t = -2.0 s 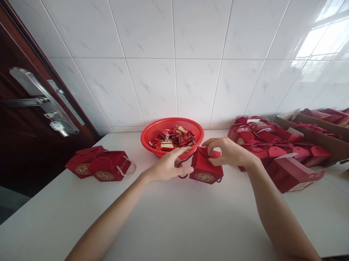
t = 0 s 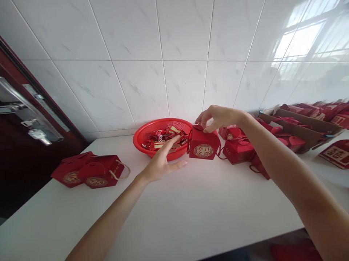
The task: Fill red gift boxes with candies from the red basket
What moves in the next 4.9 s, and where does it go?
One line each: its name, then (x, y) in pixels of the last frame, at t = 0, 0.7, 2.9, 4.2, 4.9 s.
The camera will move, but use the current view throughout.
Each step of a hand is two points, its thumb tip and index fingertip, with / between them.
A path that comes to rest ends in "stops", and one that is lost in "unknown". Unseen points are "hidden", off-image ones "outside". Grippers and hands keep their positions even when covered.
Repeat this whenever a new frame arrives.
red gift box with red cord handles: (204, 144) (221, 166) (303, 155) hidden hidden
red gift box with gold cord handles: (101, 172) (101, 172) (101, 172) (134, 179) (181, 177)
left hand: (188, 160)/(181, 135) (209, 194)/(215, 174) (226, 254)/(230, 256) (127, 169)/(120, 179) (175, 174)/(183, 175)
right hand: (206, 130)/(206, 132) (228, 160)/(228, 161) (293, 136)/(293, 133) (182, 211)/(179, 216) (191, 180)/(185, 174)

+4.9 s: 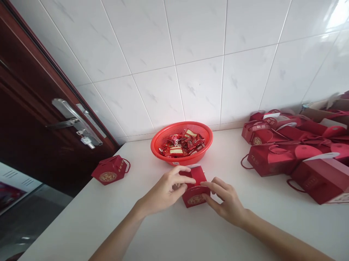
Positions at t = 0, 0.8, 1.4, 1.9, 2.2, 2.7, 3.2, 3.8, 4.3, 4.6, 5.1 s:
red gift box with gold cord handles: (195, 188) (194, 189) (190, 192) (183, 190) (177, 193) (186, 188) (187, 185) stops
left hand: (187, 186)/(197, 186) (199, 204)/(202, 167) (192, 209)/(185, 166) (176, 197)/(181, 170) (168, 216)/(177, 179) (181, 196)/(183, 168) (178, 171)/(182, 162) (188, 140)/(194, 138) (191, 144)/(190, 139) (187, 139)/(183, 137) (184, 123)/(182, 119)
right hand: (206, 193)/(199, 186) (194, 194)/(194, 190) (206, 190)/(211, 180) (198, 193)/(205, 185) (193, 197)/(203, 190) (201, 183)/(212, 179) (198, 137)/(204, 143) (197, 123)/(199, 127) (198, 124)/(199, 127) (198, 126)/(198, 128) (192, 124)/(194, 125)

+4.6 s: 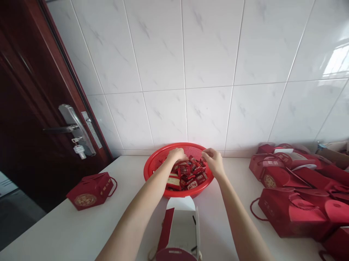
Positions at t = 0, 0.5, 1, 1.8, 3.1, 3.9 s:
bunch of red and white wrapped candies: hidden (193, 144) (199, 147) (199, 143) (204, 145) (203, 146)
left hand: (188, 164)/(184, 161) (188, 147)/(185, 141) (194, 148)/(195, 146) (195, 142)/(196, 142) (193, 142)/(193, 145) (189, 165)/(184, 163)
right hand: (202, 152)/(202, 154) (196, 149)/(198, 149) (197, 150)/(198, 151) (200, 148)/(201, 148) (208, 143)/(205, 145) (205, 144)/(205, 149)

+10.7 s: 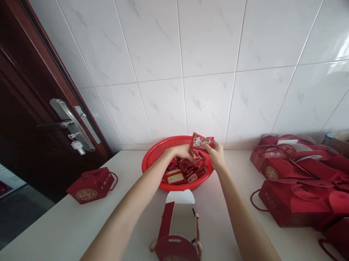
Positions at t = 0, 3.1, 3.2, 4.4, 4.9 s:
left hand: (195, 165)/(197, 159) (170, 156)/(169, 156) (164, 165)/(165, 164) (169, 180)/(173, 171) (170, 176)/(176, 171)

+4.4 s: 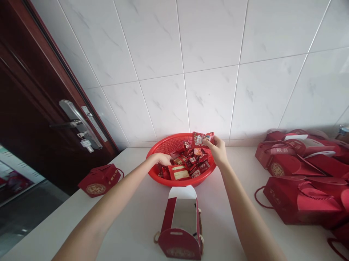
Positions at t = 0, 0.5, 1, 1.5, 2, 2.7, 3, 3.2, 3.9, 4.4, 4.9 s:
red candy packet with yellow print: hidden (165, 171) (170, 154) (175, 149) hidden hidden hidden hidden hidden hidden hidden
left hand: (172, 176)/(176, 168) (173, 173)/(179, 168) (176, 150)/(176, 144) (174, 146)/(176, 146) (166, 166)/(173, 164) (177, 153)/(176, 147) (183, 141)/(180, 139) (196, 142)/(196, 141) (186, 156)/(192, 158) (187, 171)/(191, 161) (178, 158)/(184, 157)

